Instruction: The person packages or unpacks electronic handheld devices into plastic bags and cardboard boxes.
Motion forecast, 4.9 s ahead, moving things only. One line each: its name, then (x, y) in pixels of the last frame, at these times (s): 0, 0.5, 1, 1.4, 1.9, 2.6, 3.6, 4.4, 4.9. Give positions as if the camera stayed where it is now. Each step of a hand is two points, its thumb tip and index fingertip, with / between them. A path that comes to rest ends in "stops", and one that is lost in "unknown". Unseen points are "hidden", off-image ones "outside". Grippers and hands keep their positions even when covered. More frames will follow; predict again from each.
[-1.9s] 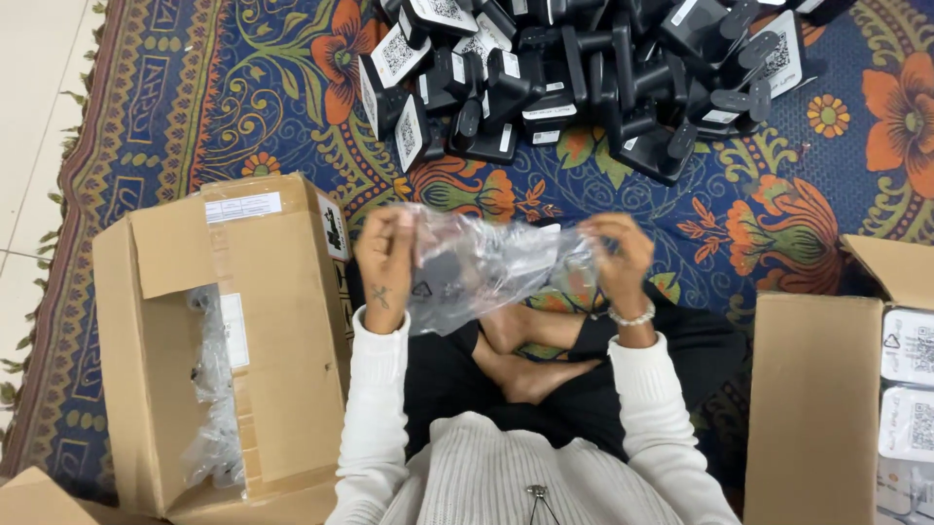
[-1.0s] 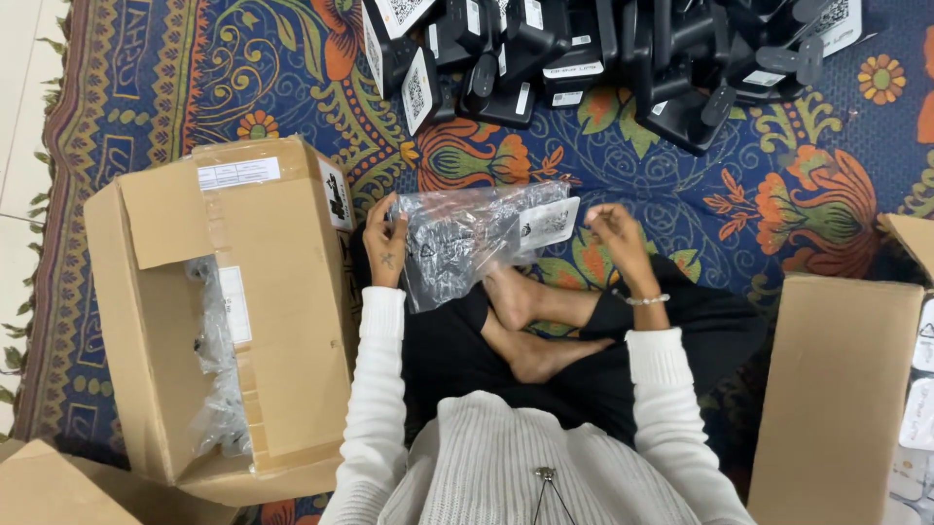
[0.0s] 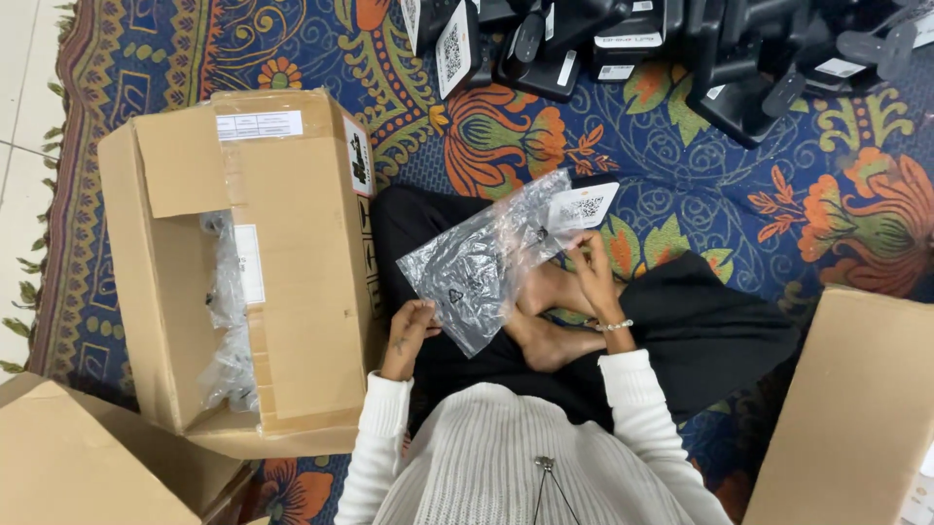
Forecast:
clear plastic bag: (485, 262) (492, 202) (539, 180) (545, 214) (554, 230) (519, 180) (554, 175) (572, 156) (573, 161)
black device with white QR face: (582, 209) (582, 209) (582, 209) (582, 209) (582, 209) (582, 209) (582, 209) (683, 253) (647, 226)
left hand: (426, 302)/(427, 302) (383, 195)/(385, 188) (459, 208)/(447, 198) (457, 218)/(445, 205) (478, 241)/(474, 220) (404, 150)/(395, 114) (525, 190)/(528, 175) (596, 198)/(606, 172) (599, 211)/(628, 171)
right hand: (571, 248)/(575, 241) (588, 201)/(612, 163) (609, 223)/(640, 187) (610, 255)/(626, 227) (626, 201)/(655, 177) (618, 152)/(641, 116) (596, 194)/(608, 165) (706, 272)/(699, 267) (677, 241)/(656, 241)

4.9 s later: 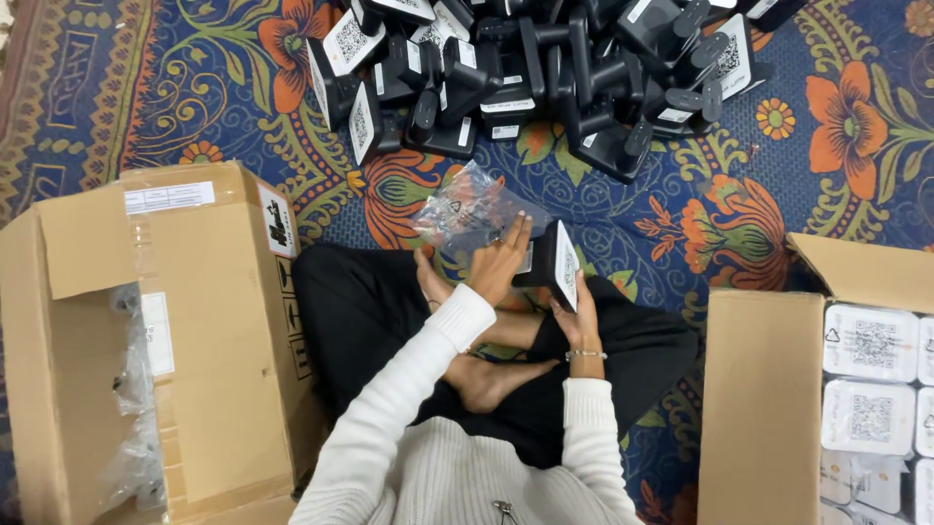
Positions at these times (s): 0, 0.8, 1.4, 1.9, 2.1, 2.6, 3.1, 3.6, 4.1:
clear plastic bag: (474, 214) (480, 245) (518, 271) (527, 282) (524, 287) (535, 244) (526, 245) (518, 261) (529, 267)
black device with white QR face: (555, 264) (516, 269) (515, 251) (513, 256) (513, 258) (532, 260) (520, 257) (519, 264) (526, 271)
left hand: (507, 256)/(523, 218) (535, 310)/(552, 269) (550, 339)/(568, 311) (521, 351)/(528, 315) (550, 361)/(527, 302) (482, 256)/(477, 226) (489, 239)/(491, 228) (488, 255)/(511, 217) (491, 320)/(511, 293)
right hand: (585, 274)/(567, 276) (548, 291)/(564, 276) (548, 280)/(552, 259) (576, 313)/(568, 277) (593, 300)/(569, 271) (592, 244)/(595, 219) (561, 237)/(573, 233) (555, 256)/(541, 223) (528, 265)/(547, 220)

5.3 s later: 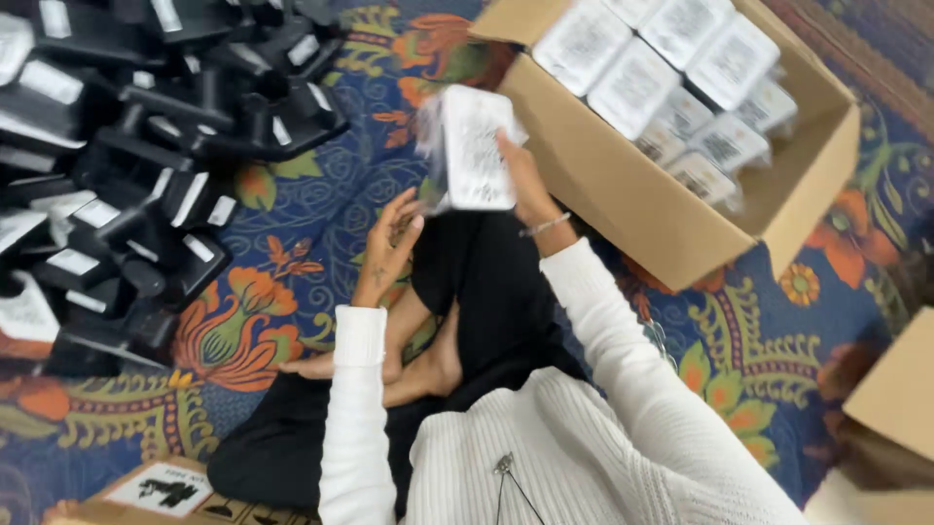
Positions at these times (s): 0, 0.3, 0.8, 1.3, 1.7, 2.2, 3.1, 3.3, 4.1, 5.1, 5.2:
clear plastic bag: (467, 149) (750, 118) (714, 131) (724, 134) (716, 133) (711, 142) (714, 141) stops
black device with white QR face: (474, 149) (750, 118) (714, 131) (724, 134) (716, 133) (711, 142) (714, 141) stops
left hand: (420, 225)/(409, 194) (472, 248)/(462, 227) (462, 268)/(443, 263) (463, 270)/(444, 264) (462, 272)/(444, 266) (460, 273)/(442, 267) (459, 276)/(441, 270) (458, 276)/(440, 272) (459, 278)/(440, 271) (448, 282)/(438, 279) (448, 282)/(438, 279)
right hand: (503, 140)/(483, 145) (780, 110)/(751, 107) (741, 118)/(738, 151) (693, 136)/(771, 144) (679, 138)/(755, 132) (756, 192)/(760, 168) (715, 174)/(728, 156) (712, 178)/(726, 157) (692, 156)/(723, 153) (583, 128)/(622, 91) (578, 136)/(625, 98)

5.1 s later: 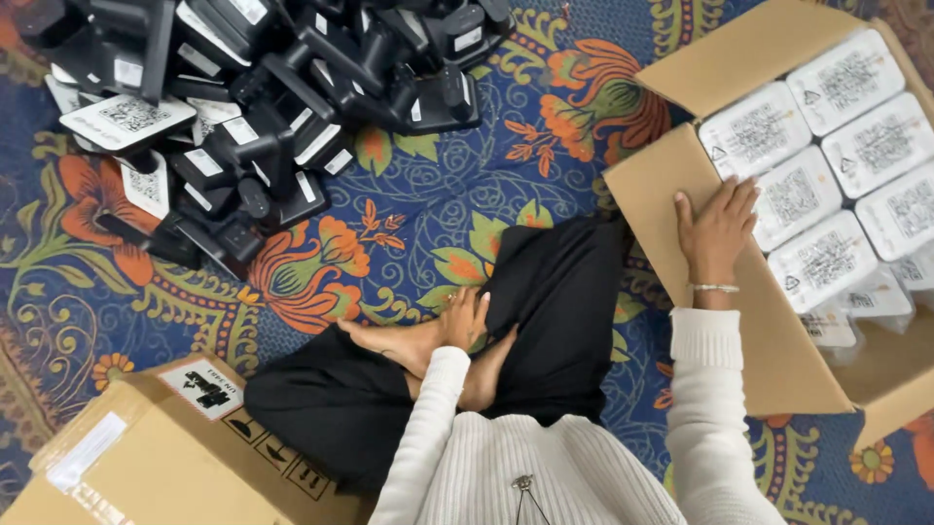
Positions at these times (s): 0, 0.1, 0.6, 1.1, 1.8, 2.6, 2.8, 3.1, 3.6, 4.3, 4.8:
black device with white QR face: hidden hidden hidden hidden outside (458, 156) (396, 247) (403, 232) (412, 241) stops
left hand: (485, 295)/(475, 287) (484, 294)/(476, 286) (491, 298)/(482, 290) (496, 290)/(483, 280) (490, 282)/(473, 260) (478, 276)/(454, 260) (466, 287)/(448, 275) (385, 357)/(378, 349) (261, 507)/(234, 514) (234, 480)/(225, 484) (241, 498)/(231, 498)
right hand: (681, 194)/(739, 171) (672, 199)/(739, 180) (703, 213)/(749, 190) (556, 172)/(562, 157) outside (468, 163)/(471, 146) (405, 242)/(398, 225) (416, 238)/(412, 203) (402, 337)/(390, 328) (404, 338)/(398, 338) (407, 340)/(403, 344)

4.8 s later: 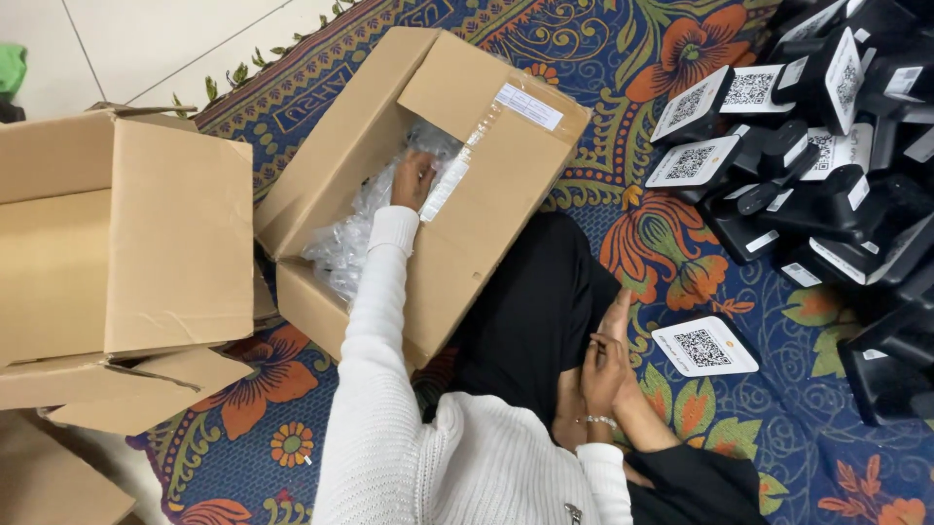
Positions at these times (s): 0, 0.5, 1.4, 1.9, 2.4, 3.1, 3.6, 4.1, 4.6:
clear plastic bag: (435, 153) (499, 169) (678, 377) (710, 413) (742, 439) (696, 442) (734, 448) (701, 399) (639, 369)
left hand: (430, 168)/(430, 159) (408, 138)/(429, 129) (717, 328)/(707, 330) (697, 383)/(711, 357) (690, 386)/(698, 375) (684, 342)/(681, 340) (741, 367)/(744, 344) (729, 335)/(725, 341) (667, 301)/(668, 307)
right hand: (596, 344)/(593, 340) (584, 333)/(589, 324) (749, 426)/(774, 417) (779, 419)/(779, 416) (835, 470)/(834, 476) (836, 498)/(836, 497) (820, 471)/(823, 472) (837, 487)/(855, 482) (663, 397)/(690, 383)

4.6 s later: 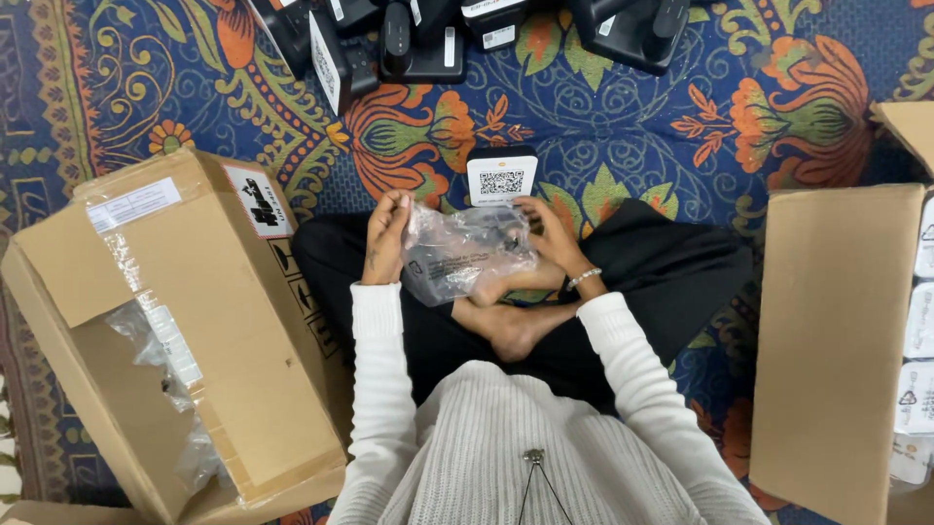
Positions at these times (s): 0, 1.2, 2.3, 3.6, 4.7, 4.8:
clear plastic bag: (467, 251) (523, 243) (509, 231) (504, 266) (474, 241) (468, 235)
left hand: (405, 200)/(413, 201) (432, 205)/(431, 193) (441, 261)/(438, 243) (417, 277)/(420, 261) (393, 286)/(374, 228) (384, 281)/(364, 219)
right hand: (515, 235)/(516, 204) (587, 208)/(598, 203) (589, 258)/(591, 256) (597, 298)/(576, 276) (580, 195)/(578, 194) (570, 179)/(567, 179)

